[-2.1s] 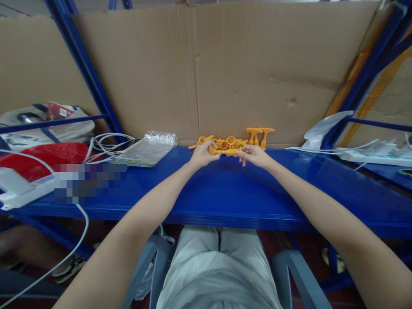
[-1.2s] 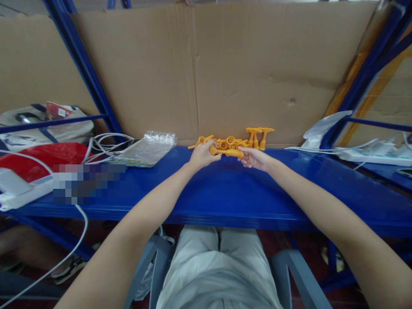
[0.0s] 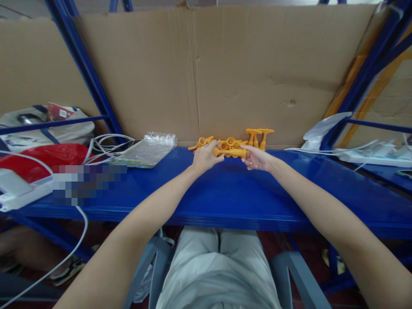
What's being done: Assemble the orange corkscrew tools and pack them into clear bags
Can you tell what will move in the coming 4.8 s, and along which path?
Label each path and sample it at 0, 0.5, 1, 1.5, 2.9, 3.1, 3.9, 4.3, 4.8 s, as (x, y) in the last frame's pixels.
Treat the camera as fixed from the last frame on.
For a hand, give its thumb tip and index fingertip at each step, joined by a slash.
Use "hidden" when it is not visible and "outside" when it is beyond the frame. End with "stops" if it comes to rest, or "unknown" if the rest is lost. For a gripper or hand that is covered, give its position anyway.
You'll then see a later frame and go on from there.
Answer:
orange T-handled corkscrew tool: (231, 152) (227, 150) (228, 152) (228, 152) (235, 132) (229, 129) (222, 140) stops
left hand: (222, 155)/(218, 149) (220, 154)/(215, 150) (220, 155)/(215, 151) (220, 155)/(215, 150) (218, 158)/(217, 162) (218, 159)/(218, 162) (219, 160)/(219, 163) (218, 161)/(219, 163) (189, 151)/(188, 147)
right hand: (238, 144)/(241, 157) (234, 155)/(233, 145) (235, 158)/(235, 149) (235, 158)/(235, 150) (239, 138)/(244, 132) (232, 132)/(239, 130) (219, 140)/(226, 139) (225, 144)/(230, 139) (248, 153)/(248, 144)

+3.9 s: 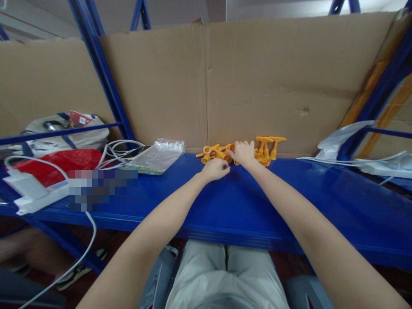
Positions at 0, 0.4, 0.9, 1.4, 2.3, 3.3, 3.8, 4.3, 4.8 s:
left hand: (228, 168)/(228, 171) (228, 169)/(228, 171) (197, 158)/(196, 154) (197, 161)/(197, 159) (197, 161)/(198, 154) (160, 160)/(146, 153) (161, 158)/(148, 152) (184, 164)/(182, 163) (182, 164)/(177, 163)
right hand: (228, 147)/(235, 146) (235, 152)/(240, 147) (259, 161)/(258, 152) (255, 171)/(257, 158) stops

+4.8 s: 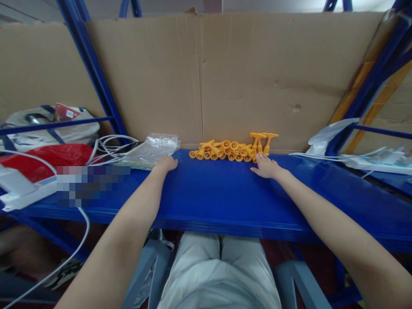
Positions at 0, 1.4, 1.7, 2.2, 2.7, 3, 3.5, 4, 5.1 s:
clear plastic bag with printed header: (154, 151) (172, 137) (184, 126) (225, 150) (222, 157) (222, 156) (215, 159) (205, 160) (203, 159)
left hand: (177, 160)/(172, 159) (176, 150)/(182, 141) (182, 145)/(192, 138) (219, 170)/(227, 173) (217, 175)/(224, 181) (216, 173)/(218, 178) (205, 169)/(205, 175) (194, 168)/(196, 174) (194, 159)/(194, 158)
right hand: (249, 166)/(253, 154) (241, 172)/(240, 166) (241, 172)/(241, 166) (246, 159)/(245, 160) (240, 152)/(238, 143) (244, 156)/(242, 145) (244, 149)/(245, 143) (230, 149)/(235, 145) unknown

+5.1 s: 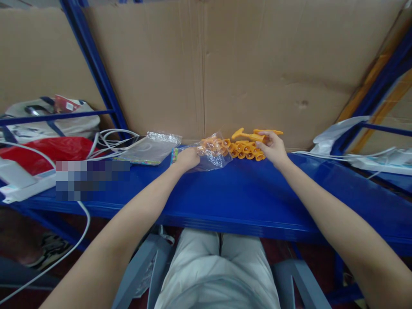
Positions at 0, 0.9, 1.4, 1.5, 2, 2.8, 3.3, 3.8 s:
clear plastic bag with printed header: (205, 155) (208, 157) (208, 157) (209, 158) (211, 162) (203, 166) (205, 166) (190, 171)
orange T-handled corkscrew tool: hidden (240, 153) (235, 158) (234, 160) (236, 159) (230, 163) (233, 157) (230, 161)
left hand: (196, 155)/(196, 154) (209, 168)/(202, 151) (208, 171)/(201, 149) (208, 171)/(202, 149) (208, 174)/(206, 150) (208, 159)/(213, 146) (211, 159)/(228, 155) (209, 159)/(213, 160)

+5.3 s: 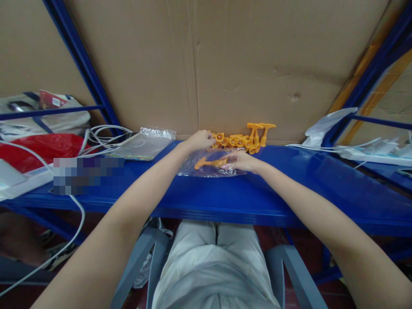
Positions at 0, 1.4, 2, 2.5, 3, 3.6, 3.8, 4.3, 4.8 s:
orange T-handled corkscrew tool: (220, 136) (220, 136) (220, 136) (220, 136) (220, 136) (220, 136) (219, 137) (220, 129) (249, 139)
orange T-handled corkscrew tool: (211, 163) (200, 164) (198, 166) (198, 165) (196, 168) stops
left hand: (214, 142)/(209, 147) (194, 153)/(193, 152) (191, 149)/(191, 149) (206, 149)/(205, 153) unknown
right hand: (220, 169)/(216, 163) (213, 170)/(210, 162) (213, 171)/(208, 163) (214, 169)/(212, 164) (220, 160)/(218, 158) (218, 136)/(222, 132) (213, 140)/(219, 138) (225, 132)/(226, 128) (253, 137)/(253, 134)

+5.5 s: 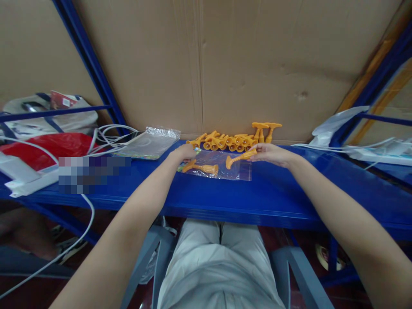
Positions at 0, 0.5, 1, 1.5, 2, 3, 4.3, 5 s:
orange T-handled corkscrew tool: (241, 157) (229, 160) (227, 158) (223, 157) stops
clear plastic bag with printed header: (218, 166) (224, 166) (229, 165) (228, 165) (229, 165) (226, 165) (227, 163) (227, 161)
orange T-handled corkscrew tool: (202, 167) (212, 169) (218, 169) (217, 169) (217, 169) (215, 168) stops
left hand: (194, 157)/(192, 161) (203, 155)/(202, 162) (208, 154)/(208, 156) (213, 150)/(216, 149) (214, 151)/(217, 152) (207, 150)/(211, 152) (215, 150)/(218, 154) (212, 151)/(212, 154)
right hand: (248, 160)/(249, 153) (236, 168)/(241, 167) (232, 164)/(235, 163) (232, 162)/(231, 155) (232, 159)/(237, 162) (232, 168)/(228, 165) (232, 162)/(230, 157) (241, 137)/(237, 136)

